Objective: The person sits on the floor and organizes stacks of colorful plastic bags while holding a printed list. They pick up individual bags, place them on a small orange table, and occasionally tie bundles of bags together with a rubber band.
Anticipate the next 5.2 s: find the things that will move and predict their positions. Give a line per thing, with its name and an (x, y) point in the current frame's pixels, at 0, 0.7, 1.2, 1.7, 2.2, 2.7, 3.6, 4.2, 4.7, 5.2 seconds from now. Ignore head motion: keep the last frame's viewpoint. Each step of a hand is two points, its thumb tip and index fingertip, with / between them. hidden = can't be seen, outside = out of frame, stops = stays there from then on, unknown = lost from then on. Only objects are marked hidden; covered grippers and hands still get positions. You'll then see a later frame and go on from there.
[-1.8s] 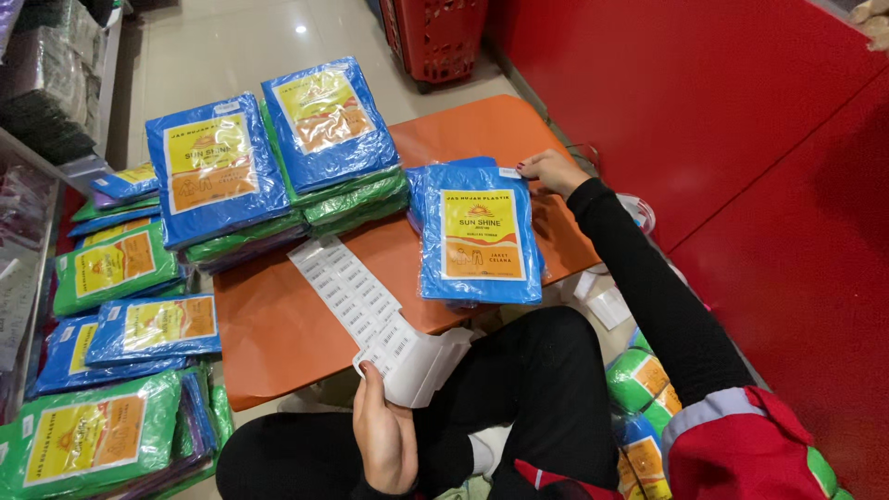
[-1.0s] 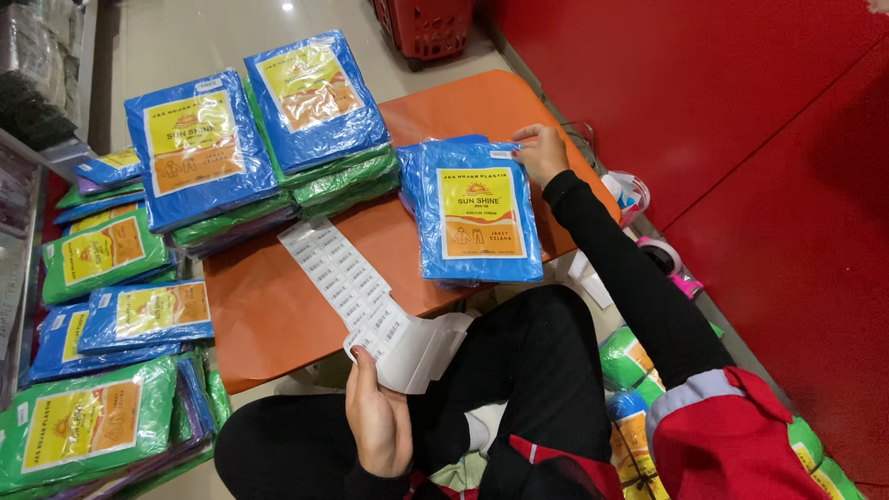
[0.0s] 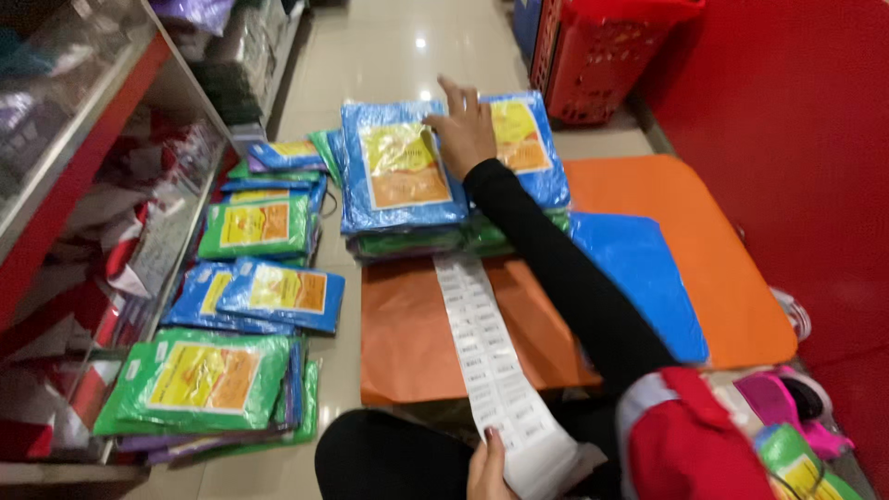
white barcode label strip: (497, 378) (567, 379) (531, 378) (506, 382) (496, 384) (506, 375) (510, 371) (510, 382) (498, 381) (540, 372)
blue plastic raincoat packet: (642, 278) (642, 278) (658, 298) (838, 346) (656, 267) (675, 301) (627, 296) (679, 301) (513, 139) (531, 147)
left hand: (492, 428)/(501, 425) (563, 391)/(590, 381) (494, 381)/(509, 358) (474, 399)/(494, 374) (467, 402)/(479, 373) (486, 402)/(495, 378) (505, 404)/(510, 382) (503, 422)/(513, 395) (490, 421)/(502, 398) (536, 397)/(551, 368)
right hand: (433, 130)/(426, 125) (629, 412)/(636, 398) (641, 368)/(666, 325) outside (735, 204)/(787, 172) (769, 300)/(761, 303) (609, 233)/(634, 216) (736, 303)/(743, 300) (556, 151)/(578, 153) (597, 433)/(585, 414)

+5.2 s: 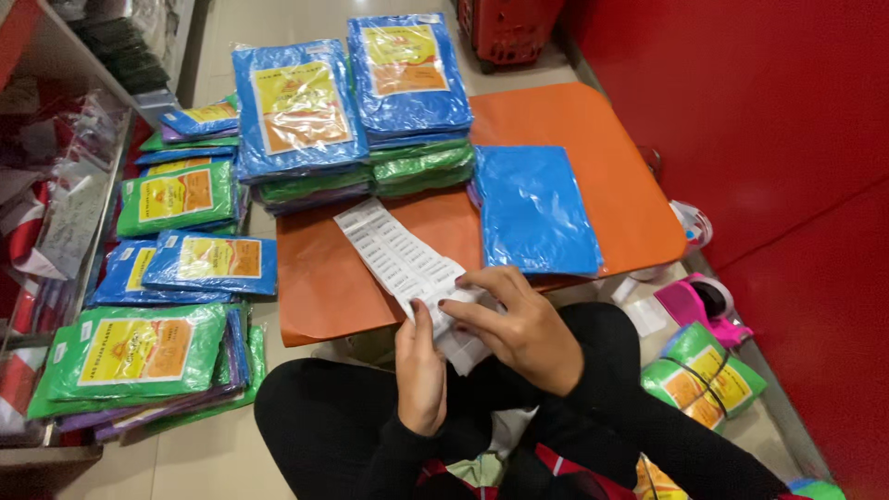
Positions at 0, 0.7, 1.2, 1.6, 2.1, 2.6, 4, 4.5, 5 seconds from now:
white barcode label strip: (414, 278) (445, 294) (469, 296) (399, 321) (348, 348) (373, 339) (402, 350) (402, 337) (402, 327)
blue plastic raincoat packet: (535, 208) (535, 208) (535, 208) (542, 209) (556, 245) (542, 206) (544, 232) (473, 38) (294, 102)
left hand: (415, 303)/(439, 280) (462, 324)/(476, 297) (469, 325)/(495, 312) (334, 345)/(333, 335) (313, 380)/(312, 361) (360, 376)/(353, 357) (400, 395)/(394, 384) unknown
right hand: (458, 320)/(445, 304) (483, 332)/(481, 329) (496, 346)/(496, 351) (533, 303)/(561, 263) (662, 261)/(642, 253) (586, 127)/(608, 84) (595, 198)/(615, 172) outside (340, 54)/(322, 37)

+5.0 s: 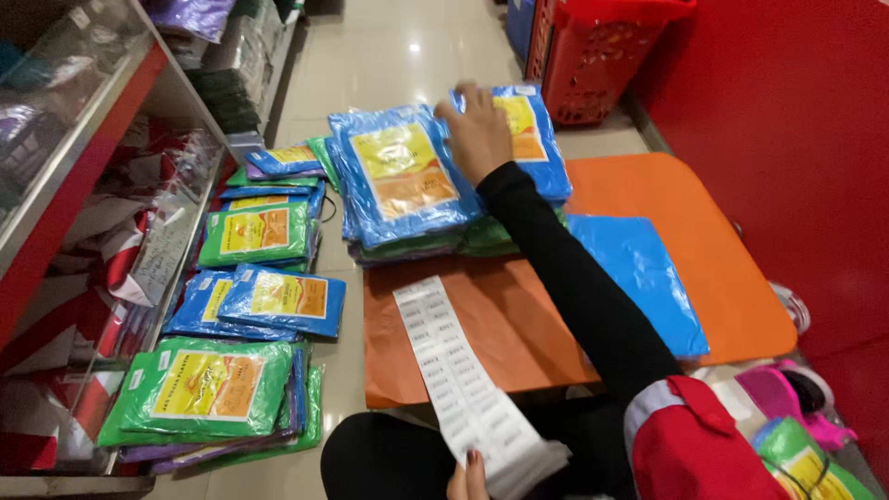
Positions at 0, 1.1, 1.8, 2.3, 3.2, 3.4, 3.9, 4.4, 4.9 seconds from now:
white barcode label strip: (469, 396) (541, 383) (537, 375) (513, 372) (537, 370) (535, 368) (542, 378) (480, 380) (462, 368)
blue plastic raincoat packet: (642, 278) (642, 278) (680, 312) (842, 373) (645, 323) (645, 326) (652, 326) (734, 295) (513, 114)
left hand: (476, 445)/(480, 451) (572, 409)/(563, 380) (532, 363)/(522, 382) (486, 358)/(474, 334) (531, 365)/(510, 341) (530, 365)/(508, 344) (536, 374)/(510, 347) (486, 387)/(477, 372) (492, 383)/(488, 387)
right hand: (456, 133)/(444, 119) (632, 441)/(628, 437) (689, 368)/(667, 344) (825, 229)/outside (674, 245)/(676, 257) (667, 250)/(671, 261) (687, 266)/(697, 244) (812, 272)/(840, 251) (571, 105)/(576, 96)

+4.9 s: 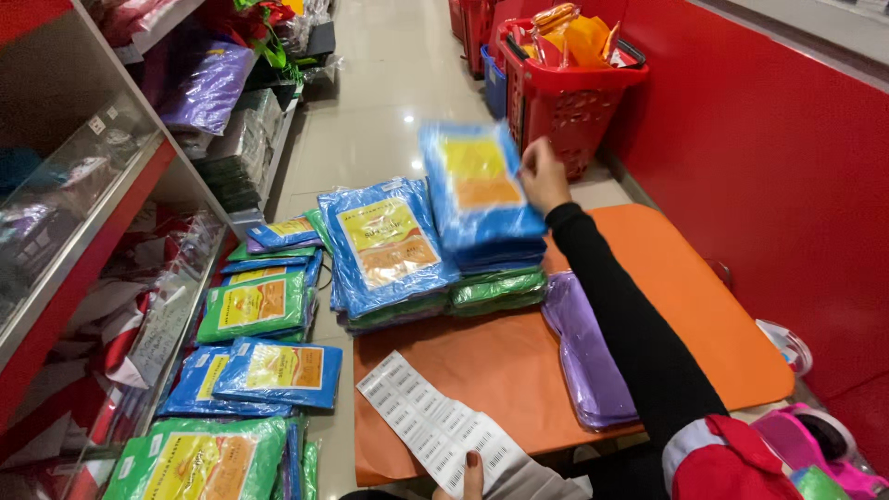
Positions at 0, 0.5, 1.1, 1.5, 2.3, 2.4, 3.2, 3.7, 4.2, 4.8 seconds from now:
white barcode label strip: (447, 437) (491, 400) (536, 407) (483, 425) (476, 447) (474, 444) (495, 433) (497, 441) (490, 497) (426, 469)
blue plastic raincoat packet: (479, 183) (479, 209) stops
purple plastic raincoat packet: (586, 354) (586, 354) (586, 354) (637, 357) (697, 335) (694, 357) (642, 401) (642, 406) (633, 408) (681, 405)
left hand: (478, 452)/(477, 457) (491, 388)/(498, 376) (543, 401)/(541, 401) (472, 419)/(467, 403) (465, 444)/(447, 418) (463, 443)/(446, 418) (507, 448)/(490, 423) (511, 452)/(490, 422) (478, 495)/(464, 454) (444, 484)/(456, 465)
right hand: (531, 173)/(533, 165) (537, 392)/(527, 367) (585, 412)/(592, 408) (659, 430)/(654, 410) (816, 284)/(867, 234) (793, 300)/(835, 248) (669, 321)/(678, 332) (642, 335)/(666, 327) (705, 352)/(722, 333) (717, 416)/(758, 388)

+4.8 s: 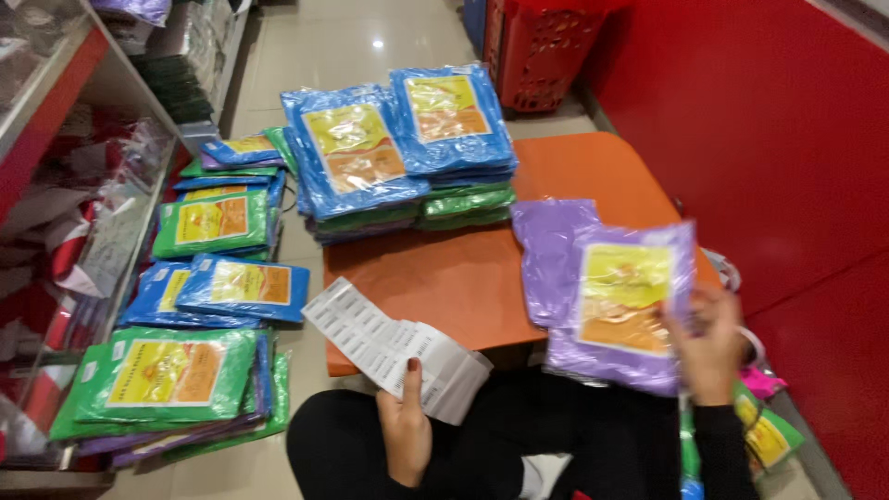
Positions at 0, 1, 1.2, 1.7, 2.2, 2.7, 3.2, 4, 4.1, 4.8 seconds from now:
white barcode label strip: (396, 354) (424, 329) (435, 310) (533, 307) (518, 316) (502, 313) (449, 339) (438, 339) (441, 334) (469, 336)
purple plastic raincoat packet: (625, 304) (350, 134) stops
purple plastic raincoat packet: (550, 253) (550, 253) (550, 253) (550, 253) (550, 253) (550, 253) (591, 280) (604, 280) (608, 288) (598, 288)
left hand: (413, 365)/(423, 353) (429, 331)/(430, 323) (455, 323)/(463, 311) (517, 333)/(545, 319) (529, 341)/(518, 322) (505, 340)/(501, 323) (416, 341)/(400, 317) (422, 347)/(408, 327) (429, 346)/(414, 324) (460, 352)/(447, 331)
right hand: (653, 311)/(690, 287) (439, 257)/(426, 245) (486, 343)/(477, 324) (572, 357)/(561, 354) (561, 361)/(557, 347) (559, 373)/(552, 370) (624, 333)/(606, 323) (632, 217)/(650, 182) (622, 222)/(635, 190) (625, 217)/(628, 223)

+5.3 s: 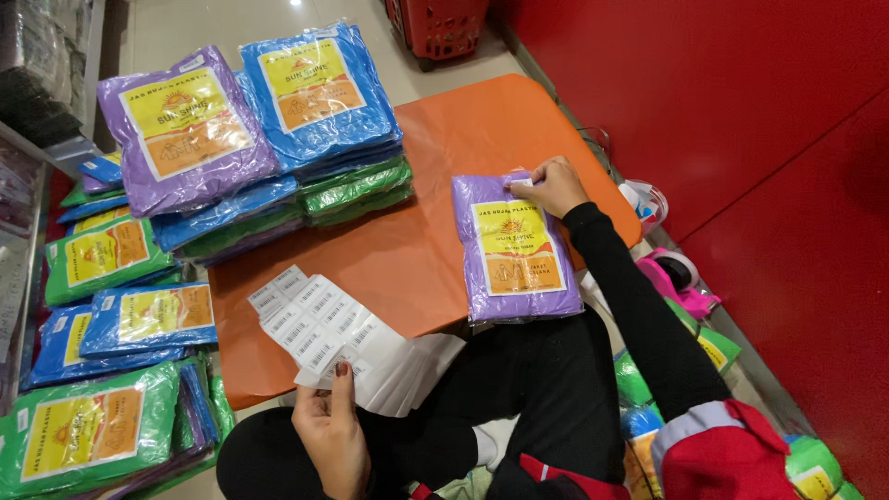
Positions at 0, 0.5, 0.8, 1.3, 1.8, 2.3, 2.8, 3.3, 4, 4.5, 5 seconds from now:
white barcode label strip: (350, 344) (363, 365) (362, 364) (325, 349) (314, 334) (415, 323) (456, 339) (549, 330) (512, 307) (291, 204) (210, 79)
purple plastic raincoat packet: (515, 247) (510, 243) (511, 252) (422, 49) (307, 86) stops
tied bundle of green-topped packets: (674, 354) (674, 354) (674, 354) (674, 354) (674, 354) (674, 354) (674, 354) (674, 354) (697, 372) (770, 316) (524, 185)
left hand: (343, 367)/(331, 344) (352, 388)/(336, 358) (351, 384)/(338, 357) (343, 381)/(334, 362) (329, 359)/(322, 339) (404, 337)/(379, 307) (432, 333)/(411, 295) (536, 318)/(525, 270) (490, 291)/(472, 246) (237, 185)/(236, 161) outside
right hand: (511, 188)/(534, 187) (561, 160)/(558, 158) (519, 239)/(544, 206) (437, 5)/outside (304, 51)/(288, 48) (482, 362)/(469, 330) (650, 429)/(652, 414) (731, 443)/(752, 445) (670, 397)/(672, 393) (758, 396)/(759, 365) (551, 227)/(560, 206)

